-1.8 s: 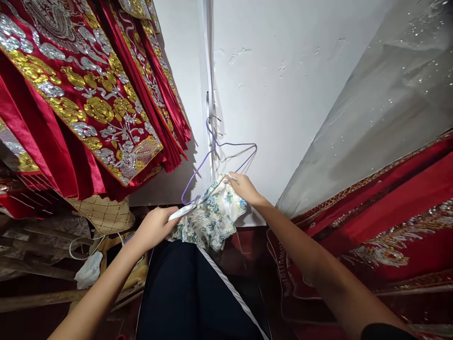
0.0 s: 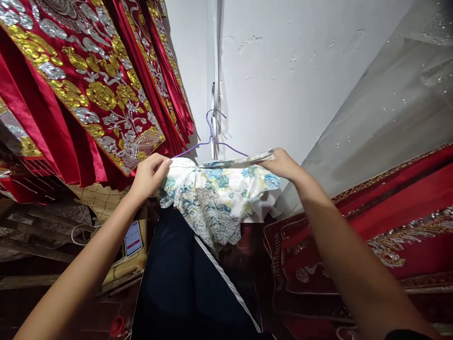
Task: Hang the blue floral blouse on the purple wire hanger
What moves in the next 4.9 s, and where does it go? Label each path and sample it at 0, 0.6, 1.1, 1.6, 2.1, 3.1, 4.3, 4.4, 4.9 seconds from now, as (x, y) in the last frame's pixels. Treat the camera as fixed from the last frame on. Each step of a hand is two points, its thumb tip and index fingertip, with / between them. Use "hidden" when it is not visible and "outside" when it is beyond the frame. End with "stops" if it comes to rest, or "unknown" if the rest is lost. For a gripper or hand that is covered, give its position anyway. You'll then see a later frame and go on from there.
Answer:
blue floral blouse: (216, 196) (218, 194) (223, 197) (228, 196) (213, 211) (231, 196) (199, 189) stops
purple wire hanger: (214, 153) (209, 148) (208, 145) (208, 145) (157, 168) (236, 144) (216, 148) stops
left hand: (171, 162)/(172, 167) (162, 157)/(166, 150) (171, 160)/(175, 155) (170, 157)/(173, 155) (171, 160)/(174, 167) unknown

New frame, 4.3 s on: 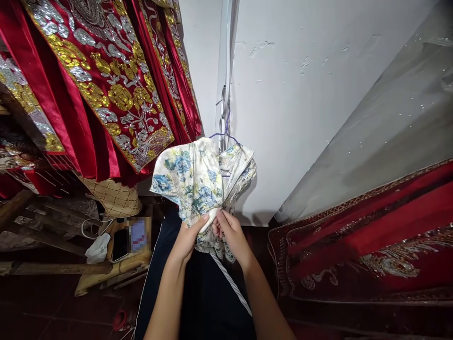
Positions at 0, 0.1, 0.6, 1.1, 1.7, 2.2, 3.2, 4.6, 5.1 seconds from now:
blue floral blouse: (205, 189) (207, 190) (205, 189) (220, 190) (227, 190) (205, 186) (222, 246) (215, 203) (220, 198)
purple wire hanger: (225, 149) (227, 148) (224, 149) (228, 137) (228, 137) (228, 137) (228, 137) (239, 152) (231, 148)
left hand: (208, 216)/(205, 207) (210, 218)/(209, 209) (199, 217)/(180, 204) (223, 226)/(224, 232) (221, 164)/(225, 152) (156, 152)/(161, 155) (222, 206)/(224, 200) (185, 168)/(190, 165) (181, 164)/(191, 160)
right hand: (217, 213)/(215, 226) (219, 212)/(216, 223) (222, 214)/(222, 229) (231, 169)/(232, 180) (226, 157)/(224, 171) (222, 191)/(225, 202) (221, 223)/(216, 222) (244, 179)/(252, 187) (267, 172)/(272, 149)

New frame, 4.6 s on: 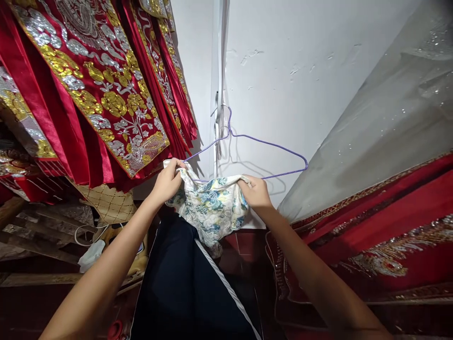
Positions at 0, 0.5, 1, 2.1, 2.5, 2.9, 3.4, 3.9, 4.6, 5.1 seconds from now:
blue floral blouse: (211, 206) (216, 201) (230, 204) (232, 199) (237, 202) (245, 194) (248, 196) (185, 240) (221, 194) (217, 186)
purple wire hanger: (234, 155) (225, 152) (229, 152) (217, 142) (224, 143) (231, 130) (197, 136) (196, 200) (208, 142) (210, 143)
left hand: (181, 172)/(186, 168) (177, 167)/(187, 163) (182, 167)/(189, 165) (191, 150)/(194, 141) (182, 157)/(181, 158) (182, 142)/(186, 140) (183, 141)/(201, 151) (198, 202)/(196, 213) (192, 183)/(197, 172) (208, 201)/(203, 206)
right hand: (240, 181)/(247, 190) (262, 175)/(267, 152) (279, 172)/(312, 145) unknown

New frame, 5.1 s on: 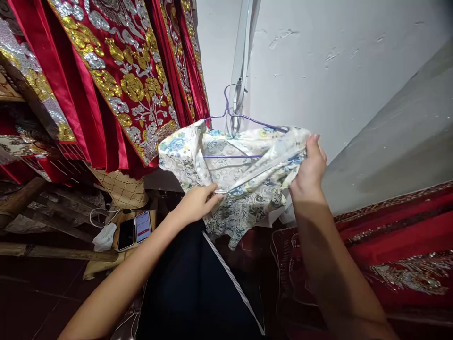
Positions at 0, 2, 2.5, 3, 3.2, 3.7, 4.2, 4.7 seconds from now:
blue floral blouse: (232, 181) (226, 185) (227, 187) (229, 188) (231, 186) (228, 187) (234, 189) (217, 181)
purple wire hanger: (232, 134) (235, 153) stops
right hand: (317, 135)/(305, 135) (230, 218)/(231, 234) (226, 221)/(226, 233) (231, 224)/(229, 234) (230, 228)/(229, 234) (243, 163)/(239, 167) (242, 168)/(240, 175) (233, 203)/(231, 211)

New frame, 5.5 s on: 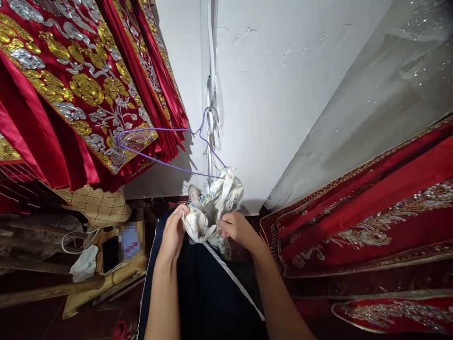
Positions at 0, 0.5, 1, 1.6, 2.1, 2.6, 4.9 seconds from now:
blue floral blouse: (211, 210) (213, 234) (209, 214) (206, 206) (207, 213) (210, 203) (223, 194)
purple wire hanger: (180, 149) (180, 149) (180, 149) (180, 149) (180, 149) (225, 155) (209, 142)
left hand: (185, 209)/(187, 221) (200, 212)/(204, 210) (187, 216)/(186, 227) (179, 209)/(177, 221) (172, 214)/(171, 216) (176, 172)/(179, 164) (162, 164)/(165, 161)
right hand: (218, 220)/(222, 231) (206, 241)/(207, 240) (214, 166)/(211, 162) (212, 167)/(212, 161) (228, 177)/(237, 183) (227, 181)/(231, 186) unknown

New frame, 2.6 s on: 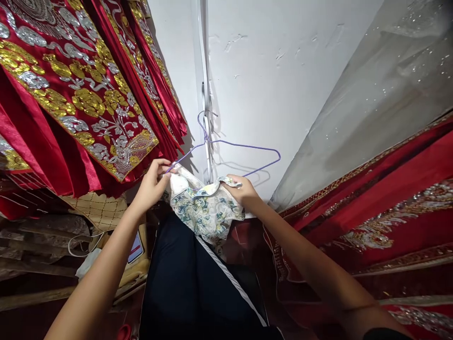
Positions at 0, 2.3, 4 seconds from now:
blue floral blouse: (207, 206) (219, 196) (215, 197)
purple wire hanger: (219, 158) (203, 147) (217, 151)
left hand: (172, 176)/(175, 169) (159, 169)/(162, 166) unknown

